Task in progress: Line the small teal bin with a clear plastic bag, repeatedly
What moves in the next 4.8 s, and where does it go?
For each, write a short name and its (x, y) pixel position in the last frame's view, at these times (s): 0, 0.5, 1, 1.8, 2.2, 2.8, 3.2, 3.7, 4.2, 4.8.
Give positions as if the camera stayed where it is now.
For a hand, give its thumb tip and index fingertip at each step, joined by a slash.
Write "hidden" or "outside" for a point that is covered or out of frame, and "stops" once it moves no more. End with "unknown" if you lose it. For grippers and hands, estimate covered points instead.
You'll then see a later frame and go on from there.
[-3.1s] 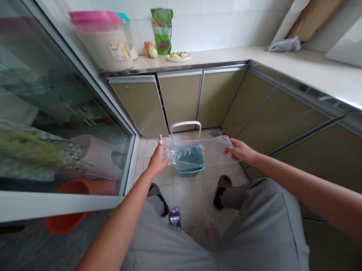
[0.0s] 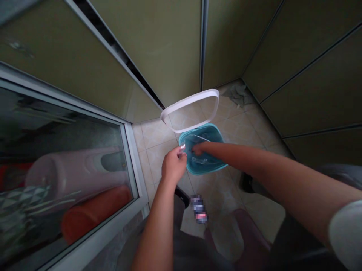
clear plastic bag: (198, 151) (205, 159) (206, 155) (205, 155) (204, 156) (205, 154) (206, 157) (204, 157) stops
left hand: (184, 154)/(185, 148) (167, 158)/(160, 150) (191, 169)/(191, 163) (188, 165)/(188, 164) (188, 167)/(187, 160) (186, 168)/(187, 168) (185, 179)/(187, 179) (185, 179)/(187, 179) (185, 177)/(187, 178) (183, 169)/(185, 167)
right hand: (196, 153)/(193, 153) (235, 137)/(228, 130) (235, 168)/(225, 160) (237, 164)/(232, 159) (235, 160)/(231, 157) (239, 155)/(236, 153) (242, 167)/(238, 165) (242, 167)/(238, 167) (240, 166)/(237, 166) (231, 153)/(228, 152)

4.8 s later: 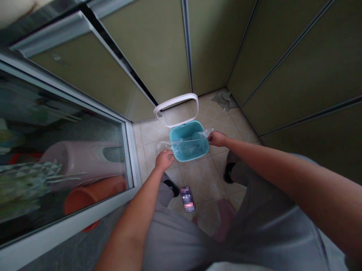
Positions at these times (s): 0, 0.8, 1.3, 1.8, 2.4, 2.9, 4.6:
white hinged bin rim: (177, 111) (180, 120) (177, 111) stops
left hand: (172, 157)/(174, 156) (167, 131)/(165, 137) (157, 113)/(155, 112) (160, 121)/(154, 111) (170, 143)/(171, 141) (167, 135)/(168, 137) (174, 156)/(175, 158)

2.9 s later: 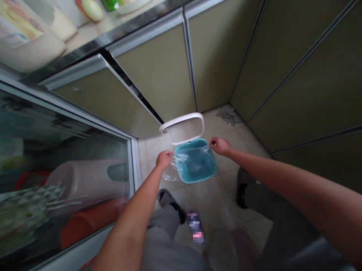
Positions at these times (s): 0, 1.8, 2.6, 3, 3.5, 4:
white hinged bin rim: (183, 129) (183, 129) (183, 129) (182, 130) (189, 145) (194, 161)
left hand: (173, 153)/(173, 156) (180, 177)/(181, 180) (167, 169)/(165, 166) (156, 131)/(154, 125) (167, 153)/(169, 152) (184, 184)/(183, 178)
right hand: (210, 145)/(210, 146) (218, 166)/(217, 169) unknown

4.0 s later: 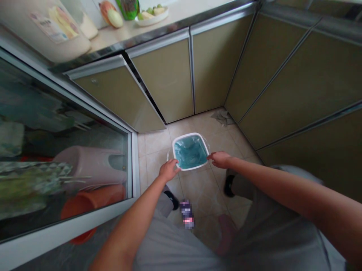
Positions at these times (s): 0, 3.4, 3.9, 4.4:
left hand: (180, 169)/(180, 164) (180, 167)/(176, 156) stops
right hand: (214, 164)/(207, 161) (190, 157)/(188, 158) unknown

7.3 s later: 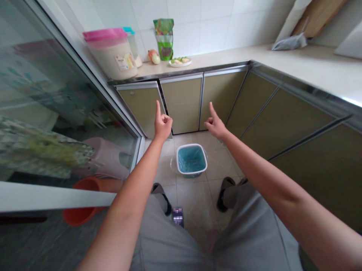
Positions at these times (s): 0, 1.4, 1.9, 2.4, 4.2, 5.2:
clear plastic bag: (191, 160) (191, 160) (191, 160) (191, 160) (191, 160) (212, 213)
white hinged bin rim: (191, 159) (192, 160) (187, 143) (187, 136) (192, 162) (192, 162)
left hand: (173, 122)/(157, 102) (177, 178)/(178, 172) (177, 180)/(179, 172) (177, 178)/(180, 172) (172, 154)/(171, 158) (153, 220)/(162, 217)
right hand: (204, 128)/(209, 102) (204, 172)/(199, 172) (199, 138)/(197, 138) (199, 136)/(194, 125) (208, 148)/(214, 151) (269, 202)/(271, 213)

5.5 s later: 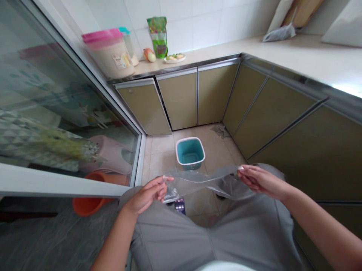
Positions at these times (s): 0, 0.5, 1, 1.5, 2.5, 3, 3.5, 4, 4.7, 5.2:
clear plastic bag: (203, 184) (195, 177) stops
white hinged bin rim: (190, 151) (190, 151) (190, 151) (190, 151) (190, 151) (190, 151) (190, 150) (190, 151) (185, 136) (184, 127)
left hand: (165, 183)/(173, 180) (174, 166)/(175, 164) (175, 169)/(174, 168) (169, 155)/(167, 154) unknown
right hand: (238, 168)/(241, 176) (216, 160)/(219, 161) (210, 158)/(212, 159) (211, 151)/(211, 150) (232, 82)/(221, 109) (203, 96)/(202, 111) (198, 159)/(197, 159) (201, 163)/(196, 161) (194, 133)/(194, 133) (194, 126)/(190, 117)

